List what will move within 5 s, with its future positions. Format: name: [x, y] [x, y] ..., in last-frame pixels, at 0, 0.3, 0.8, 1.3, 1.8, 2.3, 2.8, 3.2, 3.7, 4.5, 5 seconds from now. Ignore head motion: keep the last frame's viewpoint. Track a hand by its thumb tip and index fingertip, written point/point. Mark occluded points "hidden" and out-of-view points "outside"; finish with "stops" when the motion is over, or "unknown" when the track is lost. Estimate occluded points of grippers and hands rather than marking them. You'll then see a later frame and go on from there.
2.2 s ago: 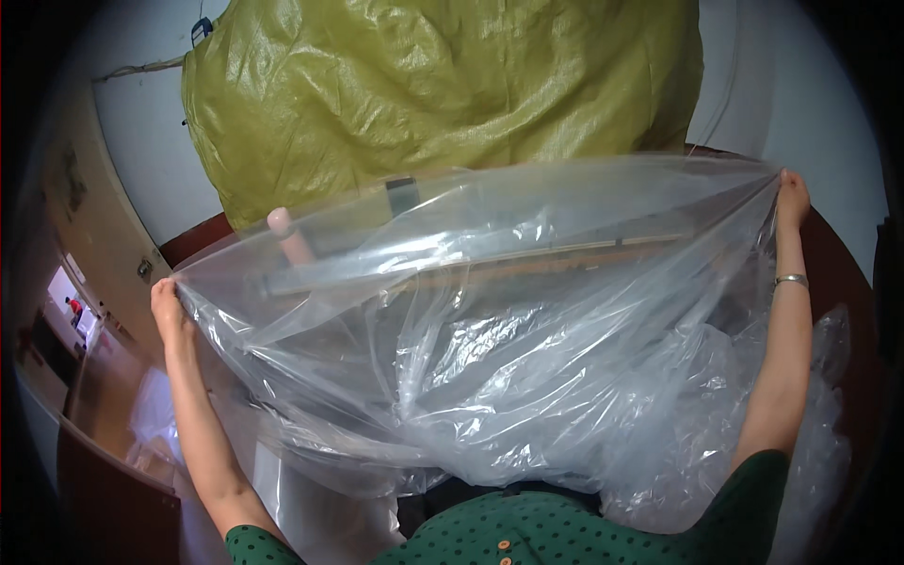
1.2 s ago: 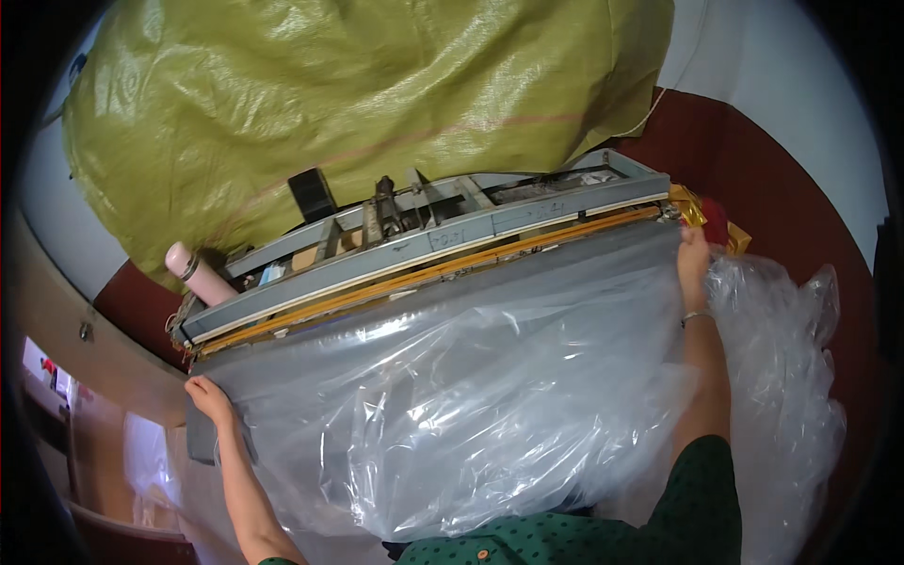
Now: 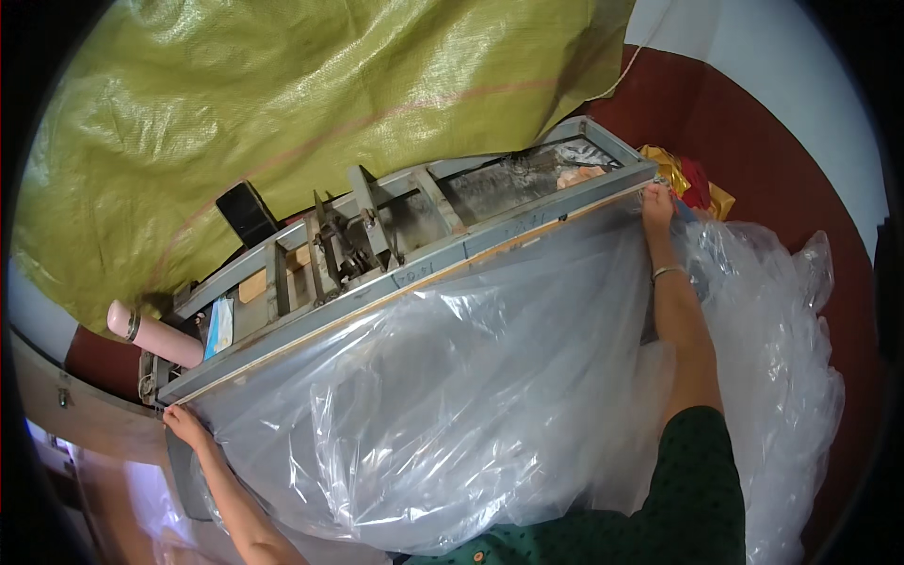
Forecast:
clear plastic bag: [438, 395] [414, 394] [446, 399] [628, 467] outside [638, 497] [638, 497] [638, 497] [638, 497] [638, 497] hidden
clear plastic sheet: hidden hidden hidden hidden hidden [330, 551] [330, 551] outside outside [374, 550] [476, 487]
left hand: [171, 402]/[174, 403] [172, 427]/[169, 428] [173, 440]/[176, 438] [164, 427]/[166, 431] [169, 442]/[170, 444] [201, 517]/[197, 511] [263, 547]/[263, 545] outside outside outside [255, 547]/[256, 542]
right hand: [645, 187]/[649, 186] [657, 309]/[661, 292] [565, 458]/[562, 438] [807, 412]/[806, 407] unknown

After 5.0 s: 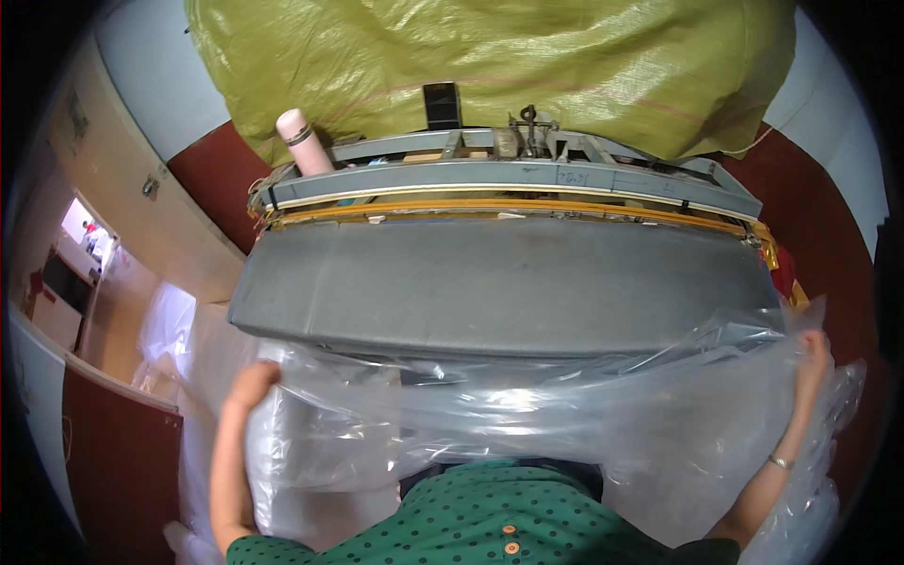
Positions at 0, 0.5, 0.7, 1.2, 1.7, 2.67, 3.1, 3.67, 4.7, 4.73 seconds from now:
clear plastic sheet: [516, 410] [523, 331] [517, 333] [501, 341] [546, 302] stops
clear plastic bag: hidden hidden hidden hidden [279, 474] [241, 486] [275, 370] [624, 378] [587, 331] [586, 331]
left hand: [273, 372]/[277, 369] [290, 257]/[276, 248] [277, 268]/[265, 260] [230, 285]/[230, 284] [250, 479]/[232, 479] [184, 414]/[190, 413] [148, 134]/[155, 128] [477, 306]/[476, 313] [415, 287]/[407, 292] [415, 288]/[406, 292]
right hand: [808, 348]/[807, 345] [768, 280]/[772, 281] [761, 230]/[763, 221] [718, 282]/[739, 271] [723, 234]/[736, 223] [485, 275]/[474, 250] [429, 463]/[424, 452] [832, 282]/[836, 277] [731, 259]/[740, 261] [731, 259]/[740, 260]

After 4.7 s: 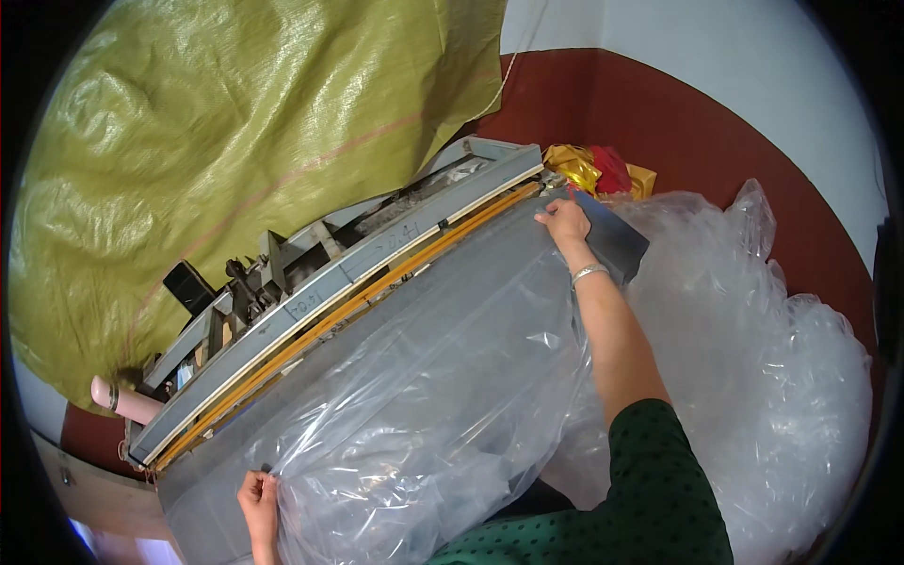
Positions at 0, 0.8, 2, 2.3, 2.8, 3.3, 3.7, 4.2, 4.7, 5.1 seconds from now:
clear plastic sheet: [410, 381] [367, 451] [372, 461] [375, 462] [384, 424] [396, 416] [403, 412] [389, 421] [365, 442] [394, 451]
clear plastic bag: [431, 417] [285, 534] [358, 508] [364, 509] [362, 472] [375, 434] [378, 429] [356, 450] [311, 527] [359, 526]
right hand: [540, 217]/[551, 210] [551, 202]/[556, 197] [602, 209]/[608, 206] [634, 204]/[630, 202] [626, 176]/[629, 169] [533, 186]/[534, 190] [555, 179]/[558, 179] [541, 175]/[550, 173] [195, 476]/[186, 456] [326, 395]/[333, 389]

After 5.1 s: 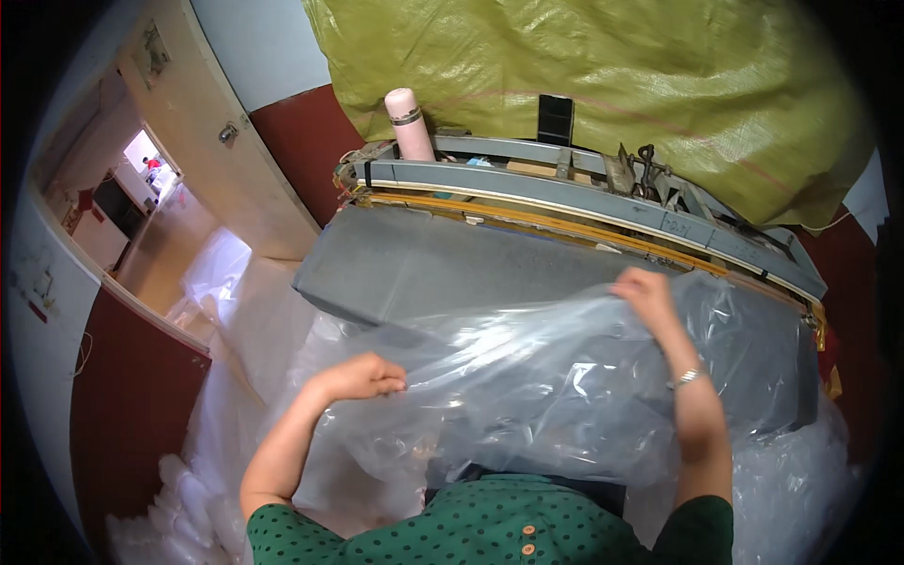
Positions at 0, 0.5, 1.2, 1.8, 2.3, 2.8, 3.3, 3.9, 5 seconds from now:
clear plastic sheet: [544, 374] [563, 432] [644, 389] [645, 393] [548, 388] [555, 363] [597, 348] [606, 339] [549, 338]
clear plastic bag: [537, 395] [555, 439] [639, 410] [641, 421] [539, 414] [546, 389] [587, 365] [597, 355] [541, 365]
left hand: [398, 383]/[392, 386] [319, 340]/[320, 340] [360, 226]/[350, 220] [735, 400]/[733, 394] [386, 387]/[389, 387] [430, 250]/[426, 246] [381, 202]/[387, 207] [377, 199]/[375, 206] [339, 227]/[333, 222]
right hand: [617, 291]/[623, 292] [837, 437]/[837, 446] [810, 383]/[812, 390] [811, 380]/[811, 387] [809, 379]/[812, 384] [823, 392]/[823, 396] [846, 369]/[842, 369] [799, 310]/[800, 318] [494, 256]/[502, 250]

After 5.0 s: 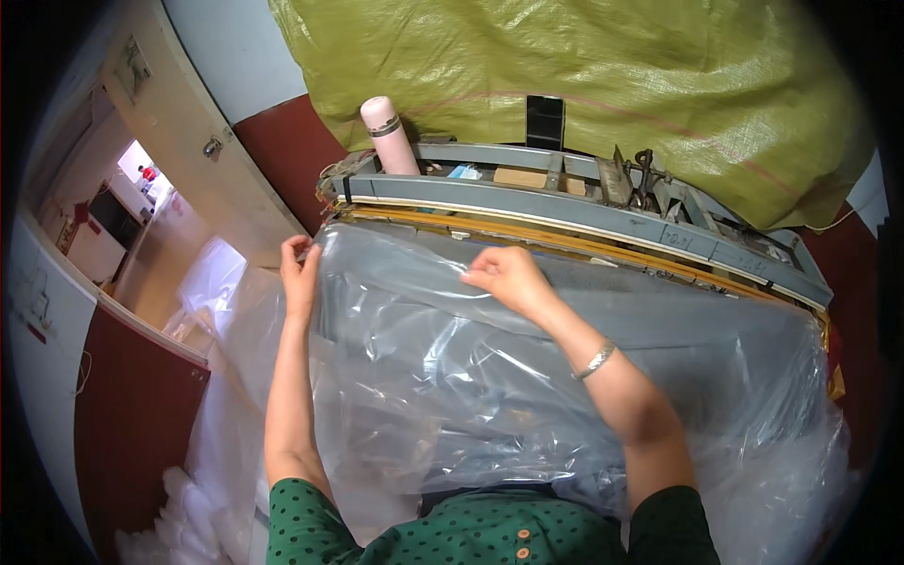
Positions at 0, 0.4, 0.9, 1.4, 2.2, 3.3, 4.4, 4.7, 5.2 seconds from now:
clear plastic sheet: [537, 360] [561, 390] [582, 425] [604, 417] [563, 396] [594, 360] [594, 405] [592, 415] [555, 420]
clear plastic bag: [530, 388] [553, 411] [579, 438] [592, 435] [554, 416] [585, 378] [581, 423] [586, 436] [551, 441]
left hand: [316, 252]/[309, 246] [443, 357]/[440, 345] [537, 389]/[533, 379] [535, 330]/[533, 324] [452, 291]/[447, 279] [382, 216]/[380, 221] [521, 290]/[518, 302] [534, 314]/[527, 313] [514, 323]/[502, 320]
right hand: [475, 278]/[484, 271] [728, 342]/[731, 345] [807, 381]/[809, 389] [807, 378]/[808, 387] [817, 382]/[816, 385] [788, 302]/[789, 309] [804, 470]/[810, 473] [766, 334]/[775, 318] [540, 327]/[537, 326]

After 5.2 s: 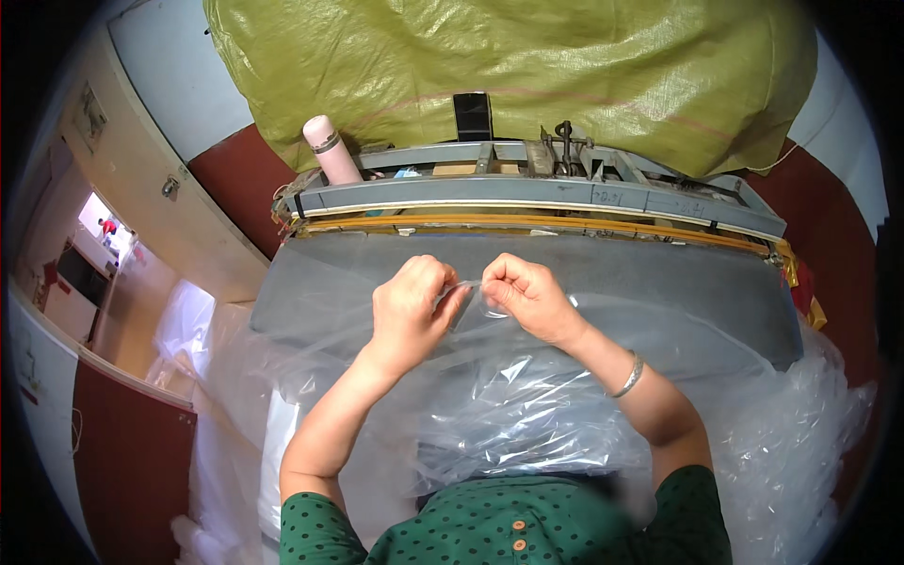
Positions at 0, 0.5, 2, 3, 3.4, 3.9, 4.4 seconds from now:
clear plastic sheet: [516, 374] [504, 348] [581, 354] [507, 353] [521, 359] [533, 357] [565, 331]
clear plastic bag: [516, 395] [508, 375] [580, 388] [500, 374] [516, 379] [528, 377] [559, 357]
left hand: [460, 290]/[448, 287] [348, 362]/[341, 347] [710, 405]/[709, 385] [373, 306]/[375, 271] [405, 306]/[402, 280] [419, 272]/[411, 269] [362, 235]/[364, 240]
right hand: [484, 289]/[482, 289] [716, 259]/[712, 259] [785, 297]/[783, 305] [788, 300]/[786, 305] [786, 305]/[790, 306] [822, 319]/[819, 315] [781, 272]/[779, 273]

